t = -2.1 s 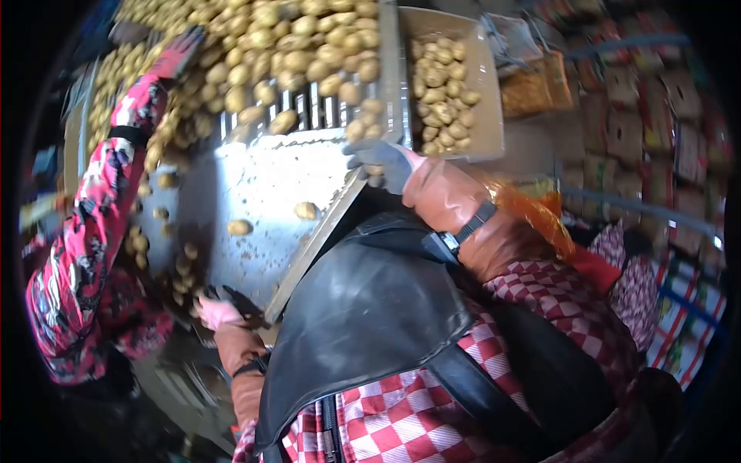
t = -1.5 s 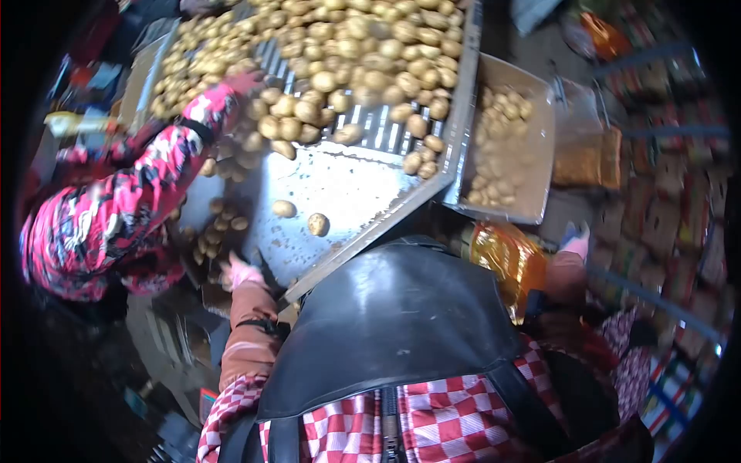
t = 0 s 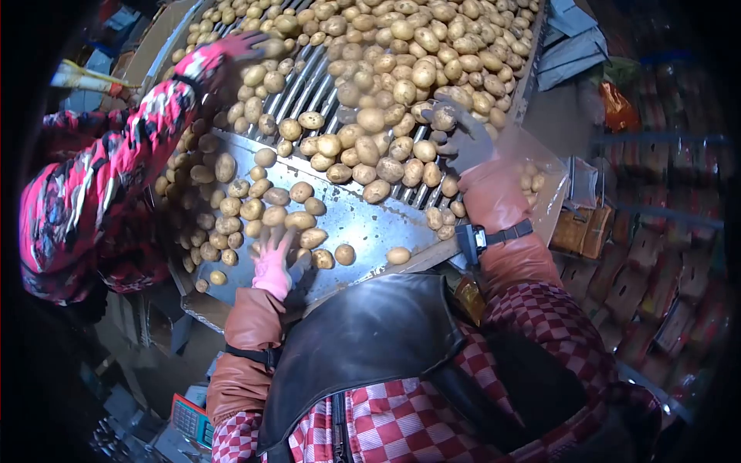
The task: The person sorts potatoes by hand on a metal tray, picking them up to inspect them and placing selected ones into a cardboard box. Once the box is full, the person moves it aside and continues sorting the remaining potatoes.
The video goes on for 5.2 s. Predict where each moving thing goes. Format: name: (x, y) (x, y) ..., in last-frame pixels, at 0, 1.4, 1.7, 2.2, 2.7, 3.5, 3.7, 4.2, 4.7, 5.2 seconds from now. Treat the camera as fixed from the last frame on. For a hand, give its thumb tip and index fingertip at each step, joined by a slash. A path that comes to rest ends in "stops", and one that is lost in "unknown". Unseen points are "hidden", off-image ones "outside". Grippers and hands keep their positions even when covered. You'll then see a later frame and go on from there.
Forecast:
yellow potato: hidden (419, 184) (398, 169) (384, 192) (364, 199) (366, 236) stops
pair of large potatoes: hidden hidden hidden hidden hidden (426, 76) (438, 83) (496, 163) hidden hidden
left hand: (310, 258)/(295, 229) (434, 196)/(425, 155) (414, 185)/(393, 133) (395, 166)/(388, 138) (397, 201)/(395, 187) (382, 175)/(383, 156) (390, 183)/(390, 161) (353, 218)/(360, 192) (335, 254)/(332, 226) (345, 267)/(340, 235)
right hand: (455, 118)/(440, 100) (428, 162)/(418, 158) (424, 144)/(426, 130) (413, 155)/(408, 144) (410, 156)/(401, 150) (430, 83)/(424, 66) (443, 75)/(433, 60) (529, 148)/(501, 128) (417, 188)/(433, 158) (442, 184)/(450, 164)

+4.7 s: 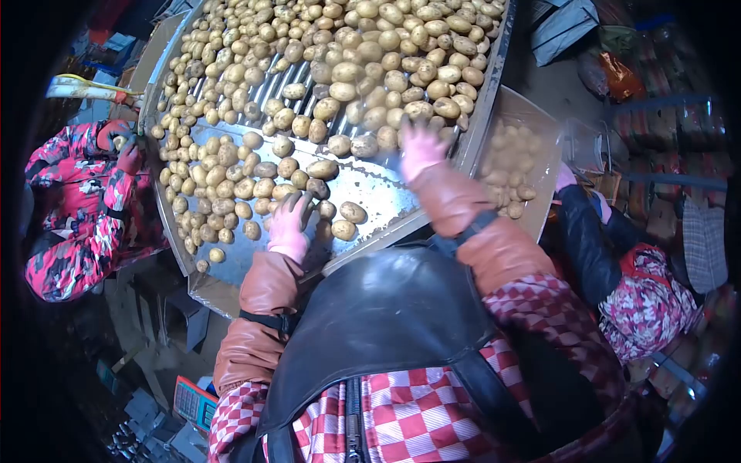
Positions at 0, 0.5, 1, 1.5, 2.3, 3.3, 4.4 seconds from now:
left hand: (319, 221)/(314, 193) (330, 235)/(322, 201) (350, 220)/(343, 180) (352, 220)/(341, 181) (355, 213)/(344, 177) (351, 233)/(349, 202) (269, 273)/(245, 263)
right hand: (396, 152)/(410, 120) (417, 141)/(423, 120) (494, 175)/(493, 160) (518, 164)/(519, 149) (476, 166)/(472, 153) (503, 179)/(500, 172) (337, 174)/(332, 171)

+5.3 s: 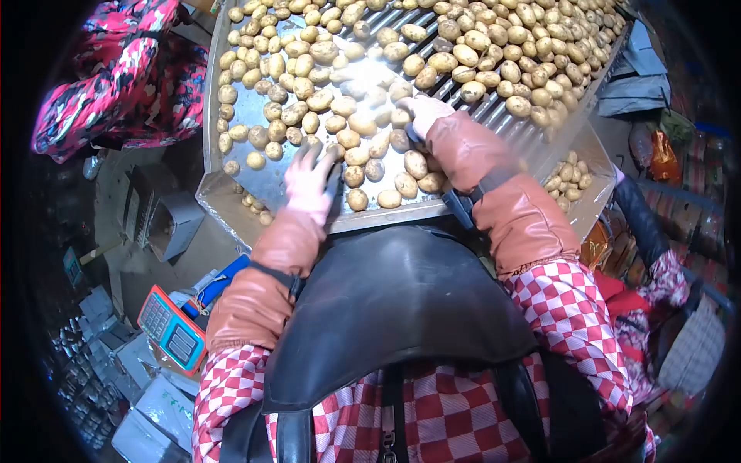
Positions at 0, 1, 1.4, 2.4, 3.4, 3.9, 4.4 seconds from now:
handful of large potatoes: (401, 116) (505, 172) (512, 202) (561, 200) (339, 157) (332, 185) (271, 251)
large yellow potato: hidden (452, 155) (484, 168) hidden hidden hidden hidden
left hand: (337, 172)/(336, 148) (456, 155)/(461, 134) (492, 181)/(492, 152) (406, 186)/(415, 167) (303, 280)/(305, 274) (330, 316)/(328, 313) (357, 342)/(361, 342)
right hand: (415, 124)/(404, 106) (529, 159)/(509, 147) (533, 189)/(509, 174) (597, 190)/(565, 166) (347, 109)/(315, 135) (312, 146)/(304, 169) (236, 235)/(254, 244)

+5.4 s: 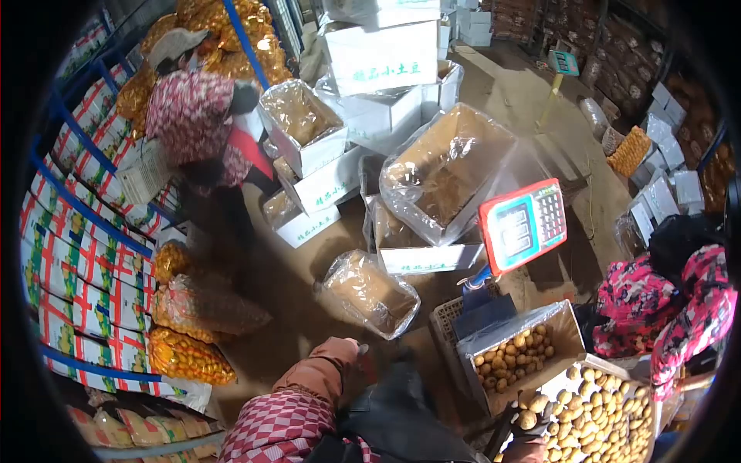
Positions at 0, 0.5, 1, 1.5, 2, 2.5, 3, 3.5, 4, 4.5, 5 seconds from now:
plastic-lined white cardboard box: (370, 294) (370, 294) (369, 301) (320, 306) (324, 327) (480, 372) outside hidden outside outside outside
handful of large potatoes: (531, 412) (532, 409) (529, 402) (511, 387) (485, 404) (450, 425) outside outside hidden hidden hidden
left hand: (364, 355)/(361, 351) (367, 331)/(364, 329) (368, 332)/(365, 332) (297, 339)/(295, 341) (263, 358)/(266, 350) (393, 412)/(394, 379) (611, 446)/(610, 436) unknown
right hand: (553, 397)/(539, 388) (544, 401)/(531, 398) (531, 406)/(521, 407) (518, 374)/(507, 365) (472, 404)/(453, 383) outside outside unknown

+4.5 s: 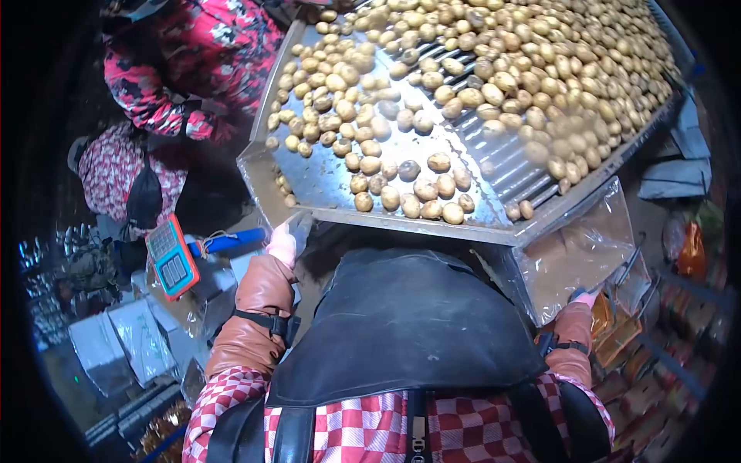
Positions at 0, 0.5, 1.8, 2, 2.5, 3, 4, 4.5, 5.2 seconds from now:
plastic-lined white cardboard box: (573, 252) (585, 243) stops
pair of yellow potatoes: hidden hidden (385, 148) (397, 142) (382, 140) (415, 141) (572, 311) hidden hidden
round potato: hidden hidden hidden hidden hidden hidden (475, 183) (489, 211) hidden
left hand: (312, 218)/(312, 212) (335, 161)/(340, 142) (370, 118)/(373, 111) (368, 111)/(374, 105) (319, 125)/(314, 115) (311, 136)/(310, 122) (420, 176)/(428, 161) (463, 189)/(475, 165) (366, 193)/(375, 173)
right hand: (603, 279)/(595, 269) (493, 224)/(497, 203) (397, 135)/(389, 132) (409, 119)/(394, 123) (381, 134)/(374, 134) (424, 121)/(404, 128) (584, 313)/(578, 300) (530, 200)/(501, 184) (495, 171)/(488, 168)

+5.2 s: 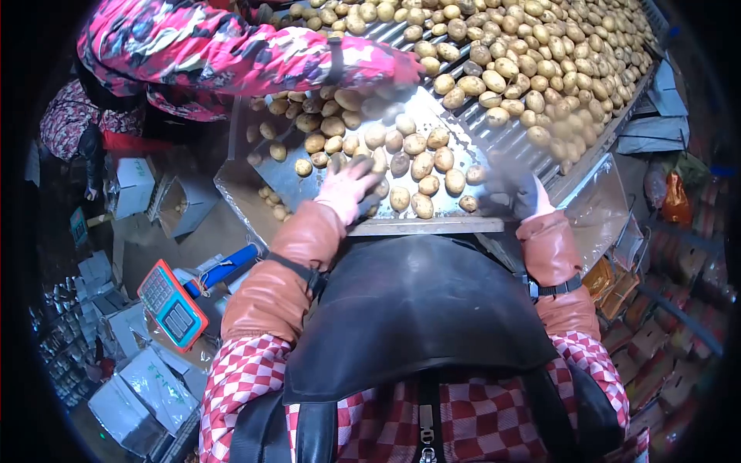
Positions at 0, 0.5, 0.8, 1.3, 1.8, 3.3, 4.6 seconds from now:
left hand: (378, 200)/(383, 177) (341, 198)/(345, 179) (339, 198)/(345, 180) (375, 155)/(369, 120) (320, 187)/(319, 170) (290, 90)/(276, 80) (349, 127)/(341, 112)
right hand: (513, 165)/(502, 161) (432, 146)/(430, 136) (403, 162)/(406, 150) (554, 198)/(540, 192) (451, 151)/(457, 145) (412, 138)/(408, 113) (513, 186)/(511, 175)

